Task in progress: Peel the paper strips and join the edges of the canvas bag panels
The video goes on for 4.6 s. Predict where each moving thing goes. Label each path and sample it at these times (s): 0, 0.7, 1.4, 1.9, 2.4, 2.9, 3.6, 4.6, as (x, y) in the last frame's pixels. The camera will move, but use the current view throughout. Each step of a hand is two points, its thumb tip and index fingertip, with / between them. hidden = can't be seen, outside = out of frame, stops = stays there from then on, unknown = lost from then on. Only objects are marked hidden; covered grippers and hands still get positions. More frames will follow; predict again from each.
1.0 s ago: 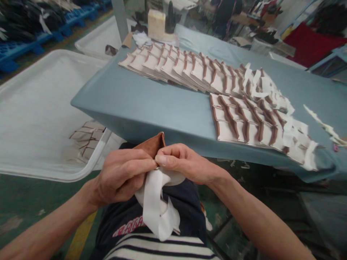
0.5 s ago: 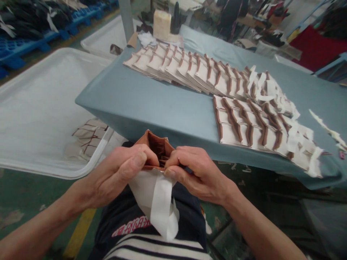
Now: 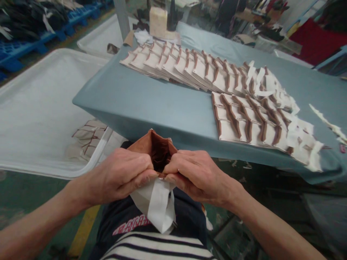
cream canvas bag with brown lining: (151, 179) (151, 180) (155, 183) (156, 187) (154, 176) (170, 184) (173, 186) (163, 195)
white paper strip: (160, 207) (152, 217) (153, 237) (146, 225) (112, 190) (126, 203) (136, 204) (126, 216)
left hand: (155, 171)/(140, 185) (156, 173)/(139, 188) (151, 188)/(130, 204) (164, 175)/(128, 184) (115, 123)/(104, 143) (149, 139)/(147, 142) (169, 156)/(170, 167) (167, 168)/(160, 179)
right hand: (164, 178)/(166, 182) (163, 176)/(166, 186) (154, 192)/(168, 195) (157, 172)/(168, 169) (168, 160)/(177, 166) (186, 153)/(194, 158) (172, 177)/(189, 165) (172, 170)/(177, 173)

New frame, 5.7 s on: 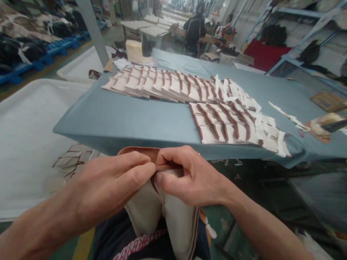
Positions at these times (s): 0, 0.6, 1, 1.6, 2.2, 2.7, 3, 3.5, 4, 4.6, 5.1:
cream canvas bag with brown lining: (162, 204) (170, 202) (160, 197) (159, 202) (158, 198) (153, 197) (160, 200) (157, 198) (165, 194) (163, 193) (157, 195)
right hand: (160, 179)/(168, 180) (169, 178)/(173, 183) (167, 178)/(170, 183) (163, 185)/(160, 193) (173, 171)/(177, 176) (161, 183)/(171, 184) (155, 183)/(163, 183) (158, 176)/(166, 175) (165, 173)/(170, 174) (162, 171)/(165, 171) (160, 165)/(159, 172)

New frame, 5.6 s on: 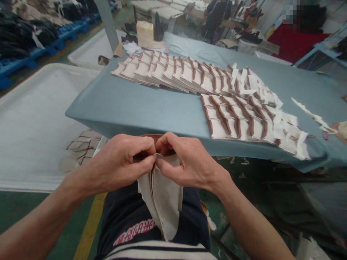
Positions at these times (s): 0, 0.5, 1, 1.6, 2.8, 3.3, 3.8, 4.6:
cream canvas bag with brown lining: (160, 188) (158, 184) (160, 183) (172, 187) (159, 189) (149, 183) (168, 187) (171, 188)
left hand: (150, 155)/(143, 167) (155, 150)/(150, 158) (152, 154)/(151, 163) (156, 168)/(171, 159) (169, 164)/(152, 181) (123, 157)/(113, 177) (160, 172)/(158, 162) (162, 160)/(157, 170)
right hand: (159, 159)/(160, 156) (164, 157)/(170, 157) (162, 161)/(165, 164) (158, 174)/(175, 168) (169, 168)/(173, 175) (172, 164)/(183, 164) (171, 164)/(178, 171) (163, 163)/(172, 160)

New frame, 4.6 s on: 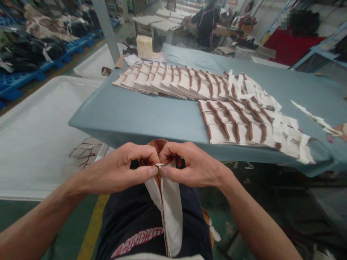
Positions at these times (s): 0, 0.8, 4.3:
cream canvas bag with brown lining: (166, 196) (151, 197) (163, 160)
left hand: (157, 168)/(153, 178) (151, 159)/(142, 179) (173, 132)/(176, 130)
right hand: (159, 171)/(167, 168) (150, 176)/(165, 172) (188, 148)/(168, 140)

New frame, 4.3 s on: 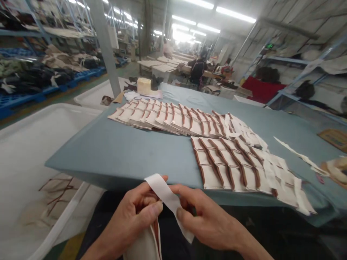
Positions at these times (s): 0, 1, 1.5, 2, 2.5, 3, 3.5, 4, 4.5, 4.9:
cream canvas bag with brown lining: (146, 238) outside outside outside (123, 242) (123, 251) (124, 250) (129, 250) (133, 255) outside
white paper strip: (170, 200) (159, 243) (164, 238) outside (145, 255) (142, 246) (141, 242) (143, 244) outside outside
left hand: (162, 200)/(167, 182) (166, 248)/outside (149, 227)/(140, 246) outside (132, 227)/(137, 240) (133, 227)/(139, 244) (134, 223)/(139, 234) (136, 231)/(138, 241) (132, 245)/outside (130, 257)/outside
right hand: (179, 215)/(157, 201) (177, 234)/(172, 229) (168, 213)/(167, 216) (131, 240)/(135, 247) (138, 232)/(137, 236) (140, 227)/(139, 228) (139, 223)/(140, 223) (138, 226)/(142, 224) (135, 249)/(141, 239) (128, 257)/(143, 247)

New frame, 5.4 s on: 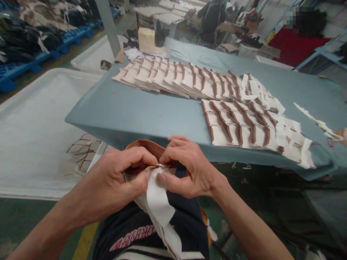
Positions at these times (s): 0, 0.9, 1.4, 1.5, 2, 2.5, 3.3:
cream canvas bag with brown lining: (153, 195) (155, 197) (154, 196) (154, 196) (153, 199) (154, 199) (139, 190)
white paper strip: (158, 199) (152, 199) (156, 205) (157, 206) (154, 208) (153, 214) hidden
left hand: (150, 172)/(157, 178) (148, 173)/(157, 178) (149, 167)/(143, 185) (151, 173)/(142, 188) (155, 174)/(138, 189) (148, 180)/(135, 190) (135, 166)/(112, 188)
right hand: (151, 178)/(162, 174) (159, 170)/(160, 178) (166, 175)/(157, 183) (165, 177)/(158, 184) (161, 175)/(156, 179) (167, 184)/(160, 190) (169, 151)/(160, 150)

